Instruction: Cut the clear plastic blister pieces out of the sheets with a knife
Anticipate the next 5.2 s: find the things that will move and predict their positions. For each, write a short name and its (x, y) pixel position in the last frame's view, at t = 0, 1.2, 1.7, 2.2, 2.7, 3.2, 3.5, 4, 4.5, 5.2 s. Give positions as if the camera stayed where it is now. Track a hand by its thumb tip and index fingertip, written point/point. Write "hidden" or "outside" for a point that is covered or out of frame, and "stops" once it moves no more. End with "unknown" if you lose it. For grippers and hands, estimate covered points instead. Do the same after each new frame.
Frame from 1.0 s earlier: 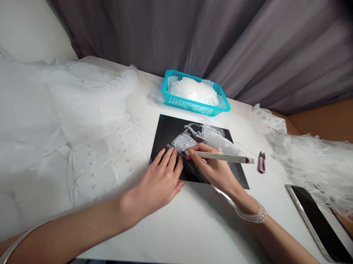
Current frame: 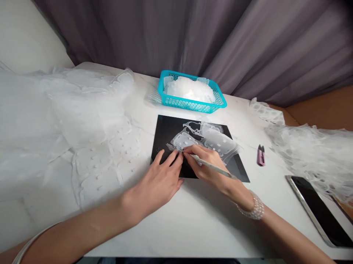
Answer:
white-handled craft knife: (212, 167) (298, 138) (243, 155) (208, 145) (243, 137) (241, 137) (245, 136) (243, 135) (244, 135) (250, 134)
clear plastic blister sheet: (205, 141) (209, 148) (217, 155) (208, 154) (218, 159) stops
clear dotted blister piece: (183, 142) (224, 132) (185, 153) (188, 147) (176, 139) (180, 140) (182, 140) (182, 140) (182, 140) (186, 136)
left hand: (183, 178)/(182, 161) (184, 161)/(187, 161) (192, 147)/(188, 150) (186, 142)/(184, 148) (178, 124)/(174, 130) (171, 124)/(173, 132) (177, 132)/(176, 132) (175, 133)/(175, 133) (173, 132)/(174, 132) (173, 132)/(173, 130)
right hand: (187, 152)/(184, 156) (262, 125)/(253, 120) (213, 131)/(208, 146) (201, 136)/(211, 137) (202, 132)/(221, 135) (199, 138)/(218, 137) (202, 138)/(220, 137) (201, 136)/(220, 137) (202, 135)/(219, 136) (207, 133)/(223, 134)

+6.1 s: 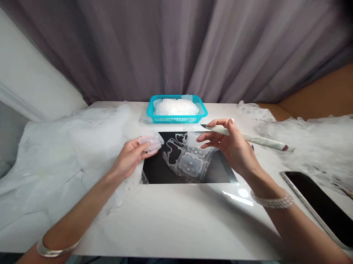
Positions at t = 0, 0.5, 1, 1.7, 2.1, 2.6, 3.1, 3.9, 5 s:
white-handled craft knife: (248, 138) (278, 154) (223, 180) (213, 183) (220, 177) (218, 171) (210, 182) (206, 183) (205, 182)
clear plastic blister sheet: (190, 155) (205, 156) (196, 155) (185, 151) (183, 152) (182, 154) (189, 153) (192, 154) (195, 154)
left hand: (154, 143)/(156, 140) (186, 150)/(188, 140) (192, 194)/(187, 173) (191, 194)/(187, 175) (191, 195)/(187, 175) (190, 190)/(187, 173) (183, 162)/(175, 144) (181, 167)/(172, 149) (191, 175)/(190, 156)
right hand: (225, 117)/(210, 127) (261, 137)/(240, 145) (197, 172)/(193, 171) (191, 156)/(185, 154) (193, 154)/(189, 156) (199, 151)/(194, 154) (197, 163)/(192, 158) (196, 164)/(192, 162) (196, 165)/(192, 162)

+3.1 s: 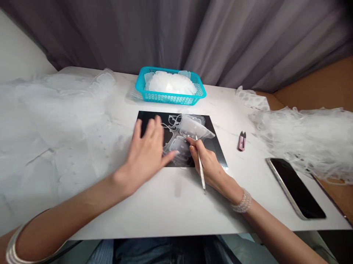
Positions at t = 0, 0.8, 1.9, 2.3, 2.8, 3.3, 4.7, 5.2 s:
white-handled craft knife: (201, 167) (197, 168) (196, 167) (195, 167) (196, 167) (231, 174) (206, 192) (211, 190)
left hand: (175, 146)/(168, 126) (172, 151)/(164, 131) (182, 159)/(183, 140) (173, 148)/(170, 127) (178, 150)/(176, 130) (178, 169)/(177, 149) (175, 178)/(178, 166) (174, 179)/(180, 164)
right hand: (190, 147)/(185, 143) (189, 148)/(185, 147) (189, 149)/(184, 146) (188, 150)/(184, 147) (188, 150)/(184, 149) (208, 143)/(200, 133) (187, 166)/(179, 169) (190, 159)/(177, 152)

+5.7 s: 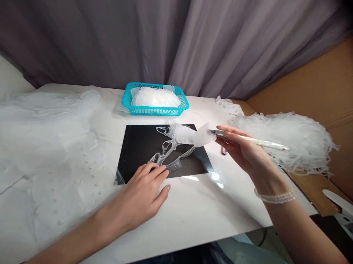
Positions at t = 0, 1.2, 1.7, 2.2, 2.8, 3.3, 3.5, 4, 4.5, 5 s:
white-handled craft knife: (251, 140) (191, 144) (196, 141) (192, 152) (177, 157) (170, 168) (172, 178) (205, 129) (217, 140) (212, 131)
clear plastic blister sheet: (175, 145) (174, 146) (177, 143) (178, 146) (174, 144) (170, 144) (172, 143) (174, 145) (175, 135) (175, 135)
clear dotted blister piece: (204, 136) (169, 166) (169, 166) (167, 173) (158, 173) (143, 174) (149, 172) (155, 159) (160, 165) (171, 148)
left hand: (167, 182)/(171, 171) (180, 161)/(181, 161) (179, 161)/(180, 159) (173, 168)/(177, 167) (168, 167)/(169, 169) (157, 168)/(153, 174) (163, 165)/(163, 170) (166, 149)/(169, 151) (164, 148)/(166, 145) (158, 145)/(163, 137)
right hand: (224, 132)/(218, 128) (176, 154)/(180, 161) (176, 151)/(182, 161) (184, 160)/(181, 163) (173, 165)/(170, 168) (164, 167)/(158, 173) (173, 165)/(169, 171) (176, 139)/(173, 138) (174, 152)/(172, 153) (183, 139)/(186, 144)

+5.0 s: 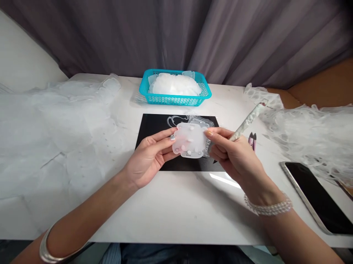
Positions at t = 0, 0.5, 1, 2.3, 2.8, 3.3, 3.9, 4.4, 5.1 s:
white-handled craft knife: (245, 123) (252, 124) (283, 125) (215, 118) (219, 103) (240, 136) (234, 142) (233, 142) (216, 166)
clear plastic blister sheet: (197, 125) (197, 125) (197, 125) (198, 136) (202, 134) (198, 139) (187, 139) stops
clear dotted blister piece: (190, 140) (194, 135) (176, 146) hidden hidden hidden hidden hidden hidden
left hand: (175, 136)/(181, 127) (172, 133)/(176, 125) (157, 122)/(183, 127) (189, 136)/(194, 135) (181, 152)/(197, 147) (180, 172)/(182, 154) (176, 164)/(177, 161) (178, 171)/(178, 172) (179, 176)/(178, 158)
right hand: (206, 131)/(208, 137) (208, 129)/(210, 135) (242, 116)/(222, 130) (216, 125)/(215, 126) (222, 113)/(219, 111) (227, 125)/(208, 140) (209, 133)/(203, 134) (207, 133)/(202, 133) (185, 158)/(180, 159)

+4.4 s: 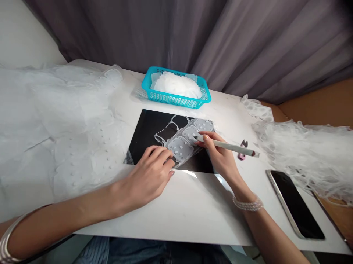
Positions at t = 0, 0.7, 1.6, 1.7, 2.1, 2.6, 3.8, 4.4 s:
white-handled craft knife: (227, 146) (210, 166) (196, 191) (195, 191) (198, 189) (182, 195) (251, 151) (210, 164)
clear plastic blister sheet: (184, 139) (182, 137) (184, 136) (184, 136) (184, 135) (186, 134) (198, 128) (197, 129)
clear dotted blister piece: (180, 148) (178, 146) (180, 147) (180, 146) (180, 146) (180, 146) (186, 143) (181, 144)
left hand: (172, 168)/(172, 169) (172, 174)/(173, 156) (165, 170)/(172, 161) (164, 171)/(170, 163) (165, 169)/(173, 159) (166, 170)/(169, 158) (202, 138)/(202, 136) (201, 144)/(199, 143)
right hand: (204, 135)/(199, 135) (180, 156)/(175, 157) (179, 165)/(170, 161) (179, 166)/(170, 161) (178, 164)/(171, 158) (174, 162)/(168, 155) (221, 131)/(217, 139) (201, 149)/(200, 161)

